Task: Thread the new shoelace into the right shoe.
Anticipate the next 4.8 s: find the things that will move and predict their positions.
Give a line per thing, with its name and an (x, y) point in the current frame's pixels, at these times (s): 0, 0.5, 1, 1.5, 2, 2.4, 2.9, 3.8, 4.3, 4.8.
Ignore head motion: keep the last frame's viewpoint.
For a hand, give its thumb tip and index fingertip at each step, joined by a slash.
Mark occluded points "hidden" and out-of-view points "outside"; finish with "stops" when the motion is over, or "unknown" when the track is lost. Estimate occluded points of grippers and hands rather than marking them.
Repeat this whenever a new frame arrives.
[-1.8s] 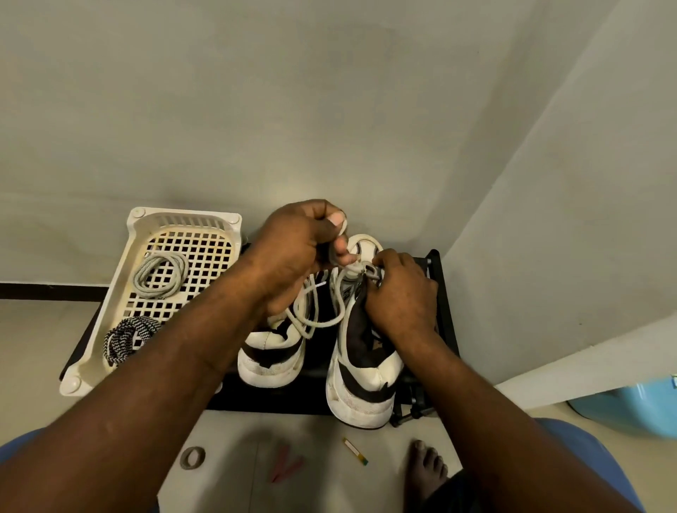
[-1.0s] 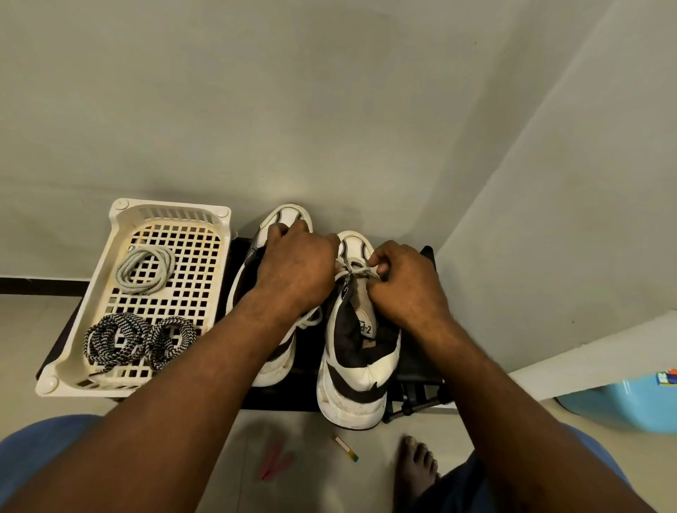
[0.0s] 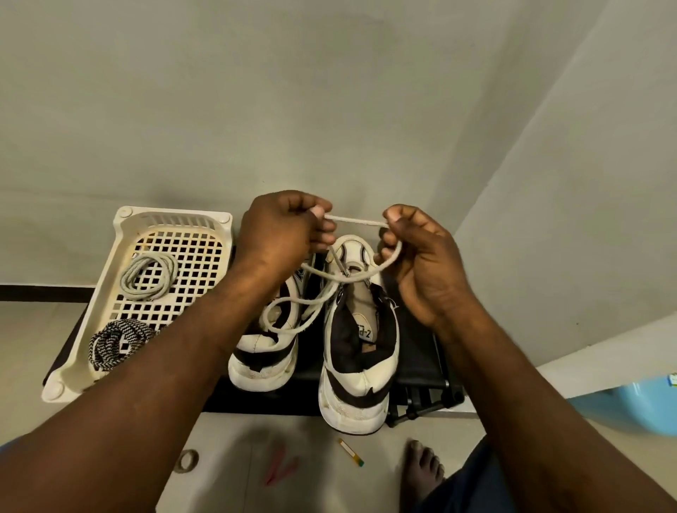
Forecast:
white shoelace: (360, 273) (341, 275) (342, 262) (368, 275) (365, 273) (370, 277) (371, 277) (389, 265) (364, 275) (381, 280)
left hand: (310, 213)/(324, 210) (362, 241)/(373, 211) (334, 254)/(345, 236) (362, 270)/(362, 269) (357, 266)/(354, 264) (358, 269)/(358, 272) (362, 274)/(358, 280) (368, 279)/(361, 275) (360, 288)/(343, 248) (357, 283)/(338, 236)
right hand: (391, 219)/(387, 217) (373, 238)/(379, 238) (387, 239)/(378, 235) (376, 261)/(374, 258) (363, 288)/(368, 268) (391, 282)/(380, 280) (389, 286)/(376, 280) (430, 232)/(426, 231) (381, 275)/(382, 289) (412, 242)/(415, 239)

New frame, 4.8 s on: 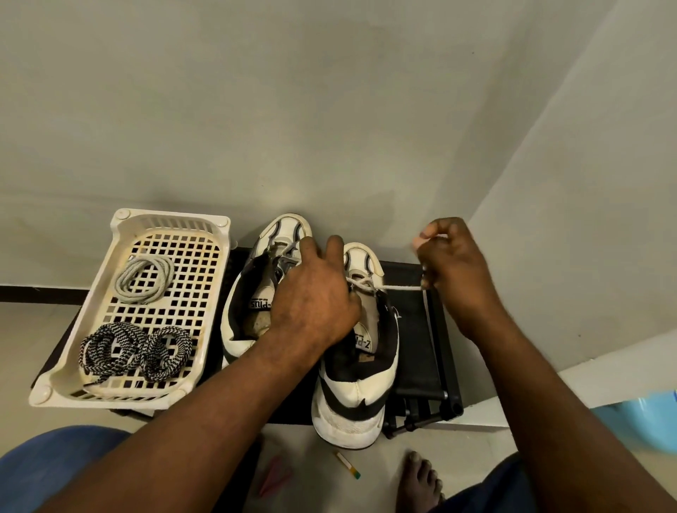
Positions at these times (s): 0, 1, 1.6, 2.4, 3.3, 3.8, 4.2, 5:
white shoelace: (379, 287) (397, 320) (410, 287) (389, 285) (380, 267) (387, 274) (391, 271) (380, 269)
white and black right sneaker: (355, 349) (357, 351) (363, 332) (372, 338) stops
left hand: (355, 290)/(337, 242) (354, 282)/(336, 272) (357, 263)/(345, 257) (394, 233)/(397, 244) (365, 247)/(363, 259) (381, 278)/(353, 286) (369, 285)/(354, 286) (376, 252)/(377, 255)
right hand: (412, 249)/(414, 246) (379, 274)/(385, 292) (409, 236)/(399, 266) (395, 234)/(391, 228) (420, 227)/(419, 240) (412, 285)/(409, 294) (410, 277)/(406, 284) (394, 252)/(393, 249)

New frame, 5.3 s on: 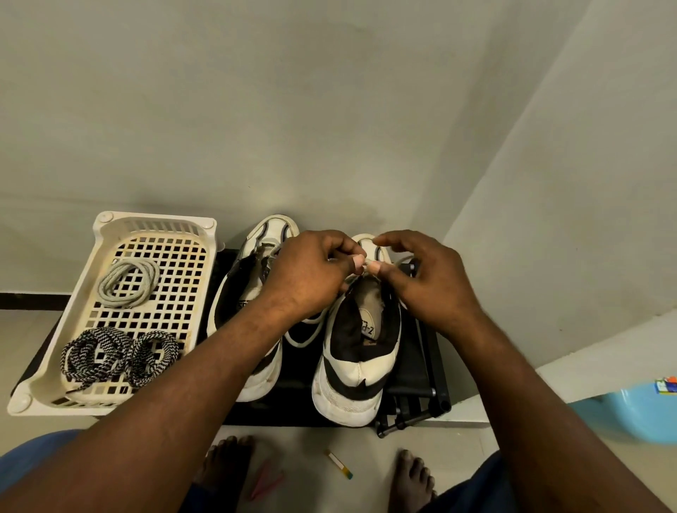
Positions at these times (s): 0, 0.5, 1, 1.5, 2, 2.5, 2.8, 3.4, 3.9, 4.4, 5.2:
white shoelace: (366, 267) (366, 264) (356, 274) (368, 278) (364, 281) (368, 278) (364, 277) (339, 274) (349, 274) (355, 273) (357, 272)
left hand: (360, 254)/(362, 258) (359, 259)/(351, 251) (336, 280)/(342, 280) (336, 282)/(341, 278) (336, 283)/(340, 279) (341, 266)/(344, 274) (340, 269)/(348, 275) (324, 211)/(336, 224) (338, 237)/(343, 254) (337, 284)/(335, 272) (328, 266)/(336, 264)
right hand: (374, 266)/(376, 248) (379, 253)/(379, 253) (367, 273)/(362, 268) (358, 277)/(354, 276) (352, 281)/(352, 283) (357, 273)/(351, 273) (354, 274)/(353, 268) (368, 279)/(374, 259) (370, 279)/(378, 259) (377, 285)/(378, 260) (378, 276)/(377, 256)

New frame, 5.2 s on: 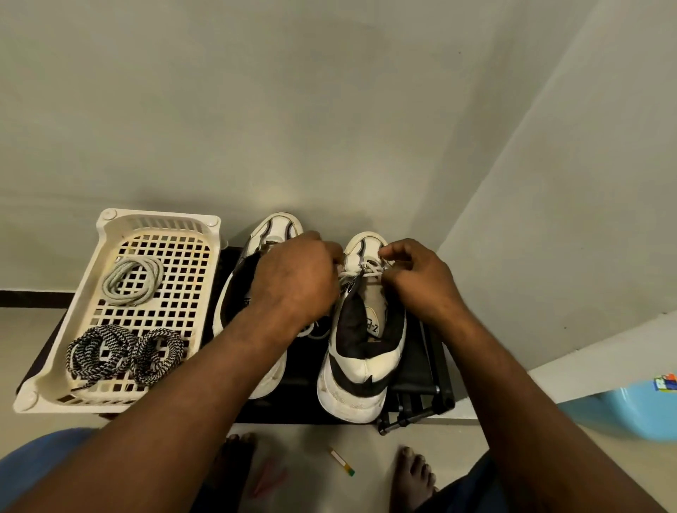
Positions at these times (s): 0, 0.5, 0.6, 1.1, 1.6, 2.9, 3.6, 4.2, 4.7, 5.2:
white shoelace: (362, 271) (363, 270) (340, 277) (341, 272) (357, 258) (387, 276) (391, 280) stops
left hand: (333, 264)/(341, 263) (347, 254)/(348, 250) (346, 232)/(353, 228) (347, 224)/(352, 210) (323, 246)/(337, 225) (381, 269)/(380, 263) (386, 276)/(381, 274) (386, 276)/(383, 271) (386, 276)/(384, 270) (387, 282)/(378, 273)
right hand: (383, 274)/(381, 254) (389, 260)/(386, 252) (389, 253)/(387, 246) (351, 247)/(366, 242) (416, 218)/(411, 217) (408, 285)/(395, 286) (410, 294)/(395, 285) (407, 293)/(397, 287) (406, 289)/(397, 283) (411, 268)/(403, 274)

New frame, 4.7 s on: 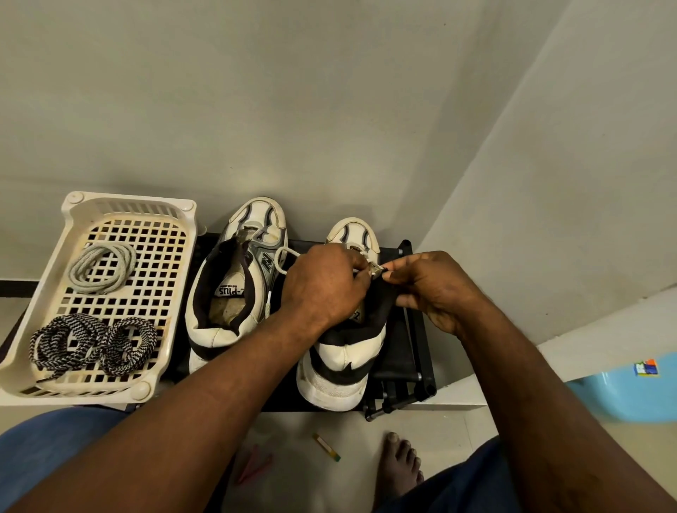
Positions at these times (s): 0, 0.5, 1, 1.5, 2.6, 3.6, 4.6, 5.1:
white shoelace: (373, 269) (369, 271) (365, 265) (405, 255) (396, 276) (359, 266) stops
left hand: (368, 262)/(366, 257) (368, 269)/(360, 260) (352, 274)/(337, 237) (352, 272)/(320, 231) (361, 270)/(326, 271) (345, 260)/(338, 269) (348, 255)/(336, 264) (327, 252)/(322, 262)
right hand: (389, 276)/(380, 270) (394, 254)/(386, 261) (393, 246)/(389, 253) (492, 182)/(482, 192) (422, 231)/(425, 237) (367, 283)/(378, 269) (367, 256)/(385, 275) (405, 255)/(411, 279)

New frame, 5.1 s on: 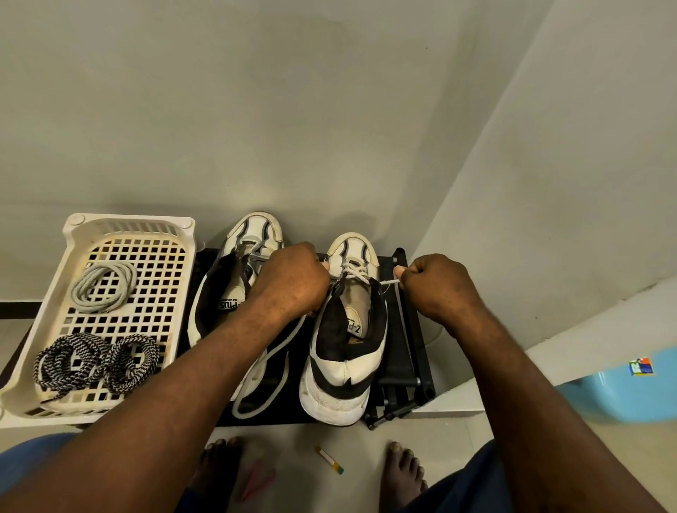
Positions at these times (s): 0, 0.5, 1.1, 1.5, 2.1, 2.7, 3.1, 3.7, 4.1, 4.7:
white shoelace: (358, 275) (361, 274) (374, 269) (360, 253) (355, 267) (340, 273) (349, 270) (355, 280) stops
left hand: (323, 264)/(318, 274) (332, 260)/(326, 266) (359, 230)/(373, 247) (342, 249)/(342, 258) (343, 249)/(342, 264) (350, 246)/(333, 266) (356, 262)/(335, 277) (319, 283)/(328, 285) (333, 285)/(332, 279) (324, 274)/(331, 281)
right hand: (399, 265)/(406, 287) (395, 238)/(389, 261) (374, 225)/(364, 219) (402, 235)/(415, 231) (367, 256)/(367, 252) (350, 260)/(346, 249) (360, 255)/(356, 253) (340, 279)/(336, 275) (342, 280)/(339, 276) (338, 286)/(340, 270)

